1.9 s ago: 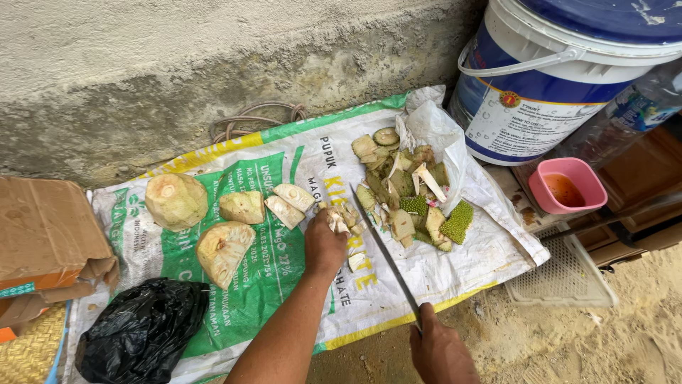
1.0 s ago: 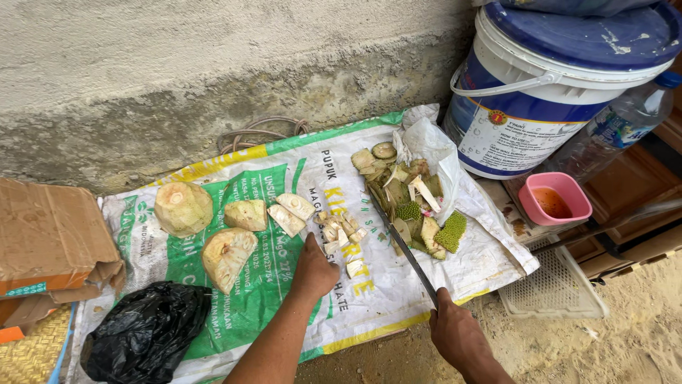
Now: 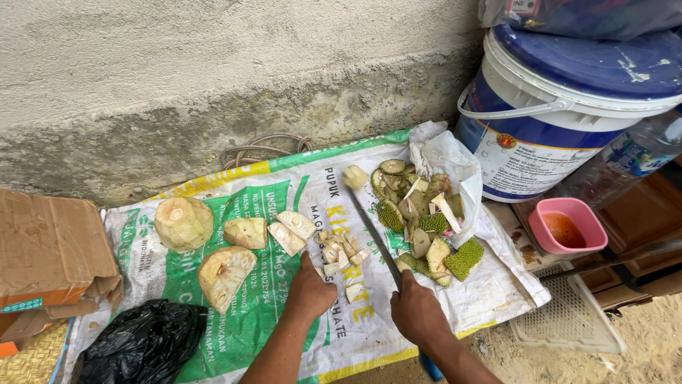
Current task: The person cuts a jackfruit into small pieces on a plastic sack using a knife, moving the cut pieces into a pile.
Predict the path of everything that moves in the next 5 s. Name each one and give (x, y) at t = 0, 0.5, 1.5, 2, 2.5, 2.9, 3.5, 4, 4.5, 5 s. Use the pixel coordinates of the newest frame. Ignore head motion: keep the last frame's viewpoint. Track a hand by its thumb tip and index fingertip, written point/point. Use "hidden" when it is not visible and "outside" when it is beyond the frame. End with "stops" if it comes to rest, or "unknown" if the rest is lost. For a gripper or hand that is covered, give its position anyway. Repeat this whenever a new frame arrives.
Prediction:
long knife with blue handle: (390, 262) (386, 265) (408, 296) (423, 291) (406, 290) (393, 298) (372, 299) (334, 297) (328, 301) (325, 302)
pale jackfruit wedge: (286, 238) (286, 238) (286, 238) (286, 238) (294, 242) (306, 239) (296, 244) (290, 280) (304, 287) (302, 287)
left hand: (328, 284)/(306, 251) (329, 288)/(304, 254) (330, 284)/(306, 248) (319, 297)/(302, 254) (286, 253)/(294, 234) (305, 238)/(321, 211) (304, 233)/(306, 216) (289, 280)/(288, 263) (301, 278)/(300, 267) (305, 276)/(299, 268)
right hand: (396, 292)/(405, 284) (388, 298)/(399, 298) (426, 351)/(439, 332) (441, 350)/(457, 328) (420, 355)/(431, 355) (385, 348)/(397, 351) (371, 367)/(391, 368) (342, 362)/(359, 349) (338, 367)/(353, 352) (337, 371)/(351, 361)

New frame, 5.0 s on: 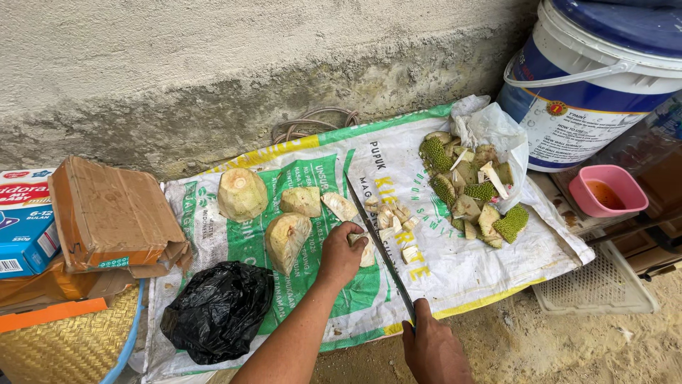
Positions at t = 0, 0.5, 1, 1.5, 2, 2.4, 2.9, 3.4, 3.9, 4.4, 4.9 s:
long knife with blue handle: (388, 262) (387, 272) (389, 271) (387, 264) (382, 261) (391, 290) (382, 266) (383, 268) (382, 266) (386, 274) (389, 270)
left hand: (365, 240)/(359, 233) (362, 240)/(358, 235) (364, 241)/(361, 236) (370, 245)/(367, 240) (368, 249)/(366, 242) (365, 242)/(361, 237) (365, 245)/(363, 237) (366, 245)/(365, 237) (364, 245)/(365, 236) (368, 245)/(366, 237) (362, 254)/(353, 244)
right hand: (405, 322)/(416, 314) (408, 333)/(417, 327) (417, 340)/(424, 332) (411, 331)/(417, 330) (403, 324)/(412, 319) (412, 353)/(417, 338) (401, 327)/(410, 323) (402, 330)/(407, 330) (405, 331)/(409, 325) (410, 333)/(413, 332) (411, 329)/(415, 328)

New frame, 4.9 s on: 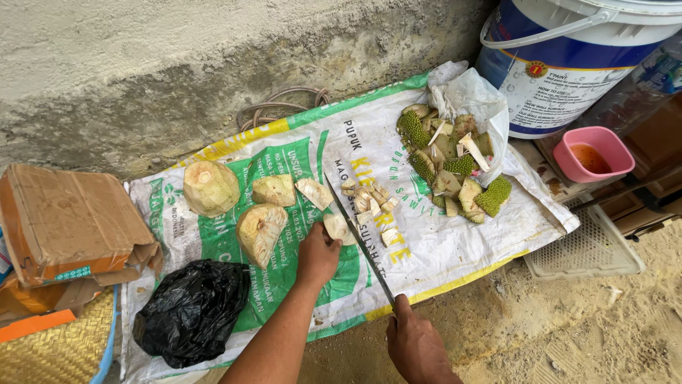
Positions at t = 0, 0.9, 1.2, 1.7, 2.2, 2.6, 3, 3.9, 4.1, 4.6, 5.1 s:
long knife with blue handle: (369, 256) (356, 280) (358, 280) (359, 282) (353, 276) (353, 272) (365, 282) (360, 277) (365, 279) (371, 280) (390, 271)
pale jackfruit wedge: (338, 228) (316, 235) stops
left hand: (340, 242)/(330, 233) (329, 248)/(305, 240) stops
right hand: (394, 315)/(398, 314) (378, 333)/(384, 317) (385, 337)/(388, 334) (388, 338)/(393, 336) (395, 347)/(394, 333) (388, 325)/(390, 323) (402, 337)/(405, 337) (395, 331)/(397, 331) (412, 331)/(410, 325) (409, 331)/(414, 328) (423, 324)/(428, 322)

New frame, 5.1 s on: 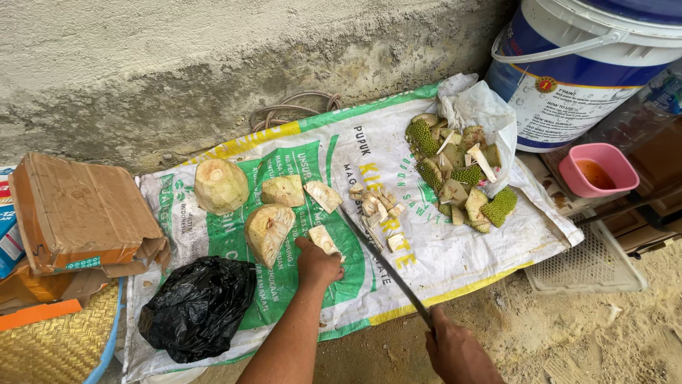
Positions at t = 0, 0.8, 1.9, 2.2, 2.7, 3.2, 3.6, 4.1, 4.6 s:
long knife with blue handle: (396, 277) (446, 243) (436, 244) (424, 236) (438, 248) (406, 253) (390, 265) (394, 263) (384, 269)
pale jackfruit wedge: (324, 241) (323, 248) (324, 250) (329, 249) (335, 245) (341, 248) (355, 242) (356, 238) (347, 230)
left hand: (338, 254)/(311, 243) (387, 222)/(366, 220) (331, 249)/(317, 229) (337, 269)/(313, 227) (339, 256)/(322, 225) (335, 245)/(326, 224) (352, 243)/(331, 219) (350, 225)/(337, 228) (344, 243)/(341, 219)
right hand: (428, 332)/(433, 330) (455, 300)/(468, 295) (453, 300)/(461, 297) (458, 283)/(463, 275) (458, 303)/(466, 300) (428, 306)/(436, 296) (413, 323)/(423, 314) (418, 317)/(425, 312) (414, 325)/(420, 320)

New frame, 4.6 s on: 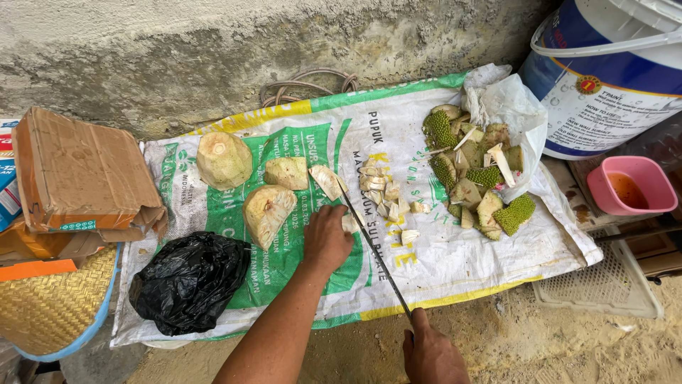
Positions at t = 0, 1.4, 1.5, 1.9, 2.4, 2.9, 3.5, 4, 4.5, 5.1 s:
long knife with blue handle: (384, 267) (387, 272) (386, 270) (384, 269) (387, 275) (386, 276) (401, 284) (392, 277) (386, 273) (385, 275)
left hand: (345, 236)/(345, 210) (353, 222)/(355, 215) (354, 221)/(355, 217) (356, 220)/(353, 219) (354, 224)/(354, 220) (356, 226)/(356, 222) (351, 221)/(348, 217) (350, 221)/(346, 216) stops
right hand: (407, 330)/(414, 325) (406, 337)/(412, 334) (406, 336)/(413, 334) (404, 337)/(409, 336) (410, 340)/(414, 338) (412, 346)/(418, 334) (411, 345)/(426, 325) (411, 353)/(422, 303) (409, 361)/(412, 311) (409, 364)/(412, 313)

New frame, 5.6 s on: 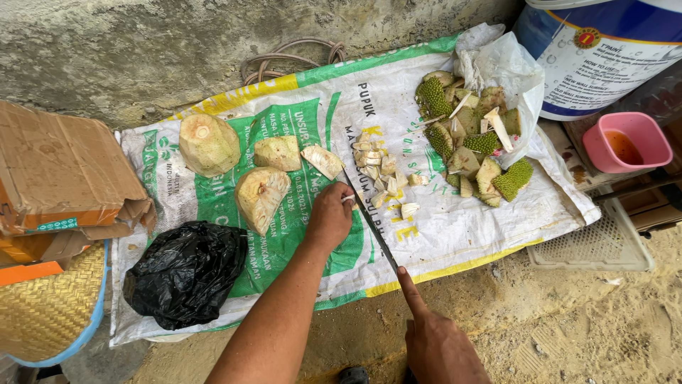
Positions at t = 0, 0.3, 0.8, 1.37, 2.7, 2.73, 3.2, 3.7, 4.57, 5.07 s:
right hand: (412, 323)/(412, 269) (407, 330)/(413, 275) (423, 333)/(399, 287) (412, 321)/(418, 271) (412, 318)/(408, 262) (410, 317)/(407, 262) (411, 331)/(402, 278) (407, 327)/(411, 276) (399, 332)/(405, 280) (401, 332)/(397, 276)

